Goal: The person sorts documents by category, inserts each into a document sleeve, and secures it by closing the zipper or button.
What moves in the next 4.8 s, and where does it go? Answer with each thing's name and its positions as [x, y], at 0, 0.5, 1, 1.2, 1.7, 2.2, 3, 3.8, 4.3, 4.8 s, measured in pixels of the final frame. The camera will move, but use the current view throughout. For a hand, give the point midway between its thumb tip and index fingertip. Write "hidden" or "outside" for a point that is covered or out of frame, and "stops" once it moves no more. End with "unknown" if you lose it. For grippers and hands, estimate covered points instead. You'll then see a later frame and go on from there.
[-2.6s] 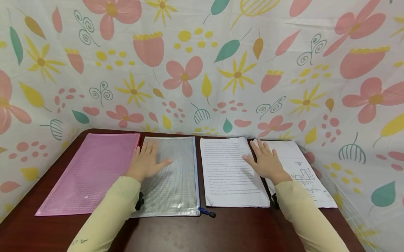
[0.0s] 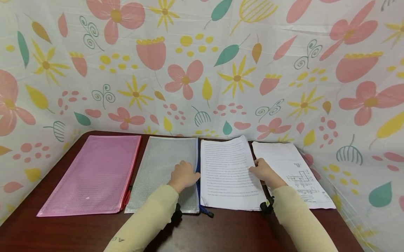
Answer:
printed text document: [229, 172] [228, 171] [230, 164] [228, 163] [226, 165] [224, 167] [218, 168] [216, 169] [214, 168] [211, 168]
right hand: [259, 167] [257, 168] [262, 165] [260, 164] [258, 167] [254, 167] [244, 168] [248, 169] [245, 169] [242, 169]

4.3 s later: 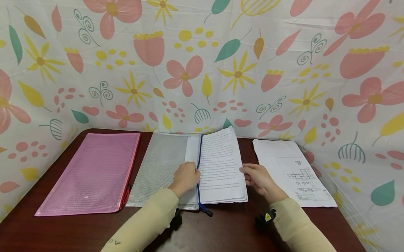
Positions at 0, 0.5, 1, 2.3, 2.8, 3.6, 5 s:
clear mesh sleeve with blue zipper: [169, 169] [169, 169] [170, 168] [172, 168] [174, 168] [177, 167] [180, 167]
printed text document: [214, 167] [211, 167] [207, 166] [197, 166] [194, 165] [189, 165] [181, 167]
left hand: [202, 173] [202, 172] [203, 173] [205, 170] [205, 169] [207, 166] [207, 166]
right hand: [246, 167] [242, 167] [239, 168] [230, 167] [228, 167] [224, 167] [214, 168]

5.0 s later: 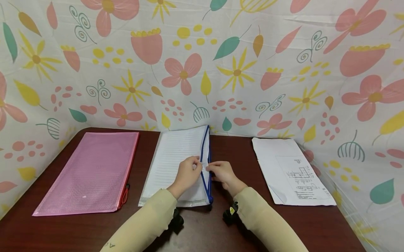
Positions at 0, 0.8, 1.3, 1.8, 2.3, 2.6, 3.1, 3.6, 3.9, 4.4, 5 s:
left hand: [206, 165] [207, 164] [207, 165] [212, 170] [216, 190] [215, 191] [214, 193] [214, 187] stops
right hand: [213, 167] [217, 164] [211, 187] [220, 203] [222, 207] [222, 207] [221, 203] [220, 197] [220, 195] [220, 192] [220, 187]

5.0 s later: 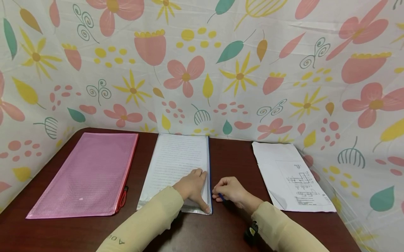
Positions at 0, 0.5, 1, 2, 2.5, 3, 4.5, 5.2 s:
clear mesh sleeve with blue zipper: [179, 172] [178, 172] [178, 173] [178, 172] [178, 173] [178, 173] [186, 177] [186, 177]
left hand: [215, 190] [215, 190] [215, 191] [214, 191] [214, 191] [214, 191] [222, 199] [222, 199]
right hand: [220, 190] [220, 186] [219, 181] [218, 172] [218, 168] [218, 165] [225, 157] [224, 150]

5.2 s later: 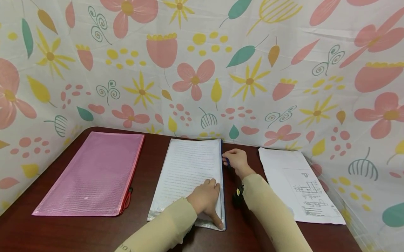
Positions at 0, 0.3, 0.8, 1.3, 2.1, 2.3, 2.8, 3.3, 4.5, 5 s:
clear mesh sleeve with blue zipper: [191, 181] [191, 181] [191, 181] [191, 181] [191, 181] [191, 182] [191, 182] [200, 181] [222, 184] [223, 183]
printed text document: [191, 179] [191, 179] [191, 179] [191, 179] [191, 179] [191, 179] [193, 179] [200, 179] [221, 181] [222, 181]
left hand: [227, 205] [227, 205] [227, 205] [227, 205] [227, 205] [227, 205] [228, 207] [237, 206] [260, 205] [240, 188]
right hand: [231, 154] [231, 151] [230, 146] [230, 142] [231, 140] [232, 144] [239, 150] [249, 156] [277, 172] [283, 176]

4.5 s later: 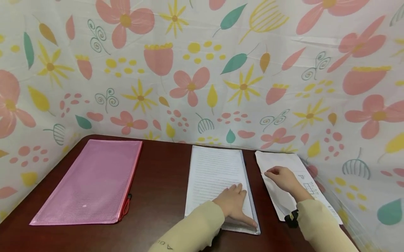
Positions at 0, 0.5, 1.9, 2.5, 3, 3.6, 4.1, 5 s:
pink mesh sleeve with red zipper: [95, 180] [95, 180] [95, 180] [95, 180] [96, 180] [98, 179] [117, 179] [137, 175]
paper with diagram: [295, 185] [295, 185] [295, 185] [295, 185] [295, 185] [292, 187] [291, 187] [285, 176]
left hand: [258, 207] [237, 190] [187, 171] [166, 168] [145, 171] [141, 178] [152, 173] [169, 174]
right hand: [273, 174] [279, 178] [293, 183] [302, 184] [310, 188] [312, 191] [322, 196] [314, 185]

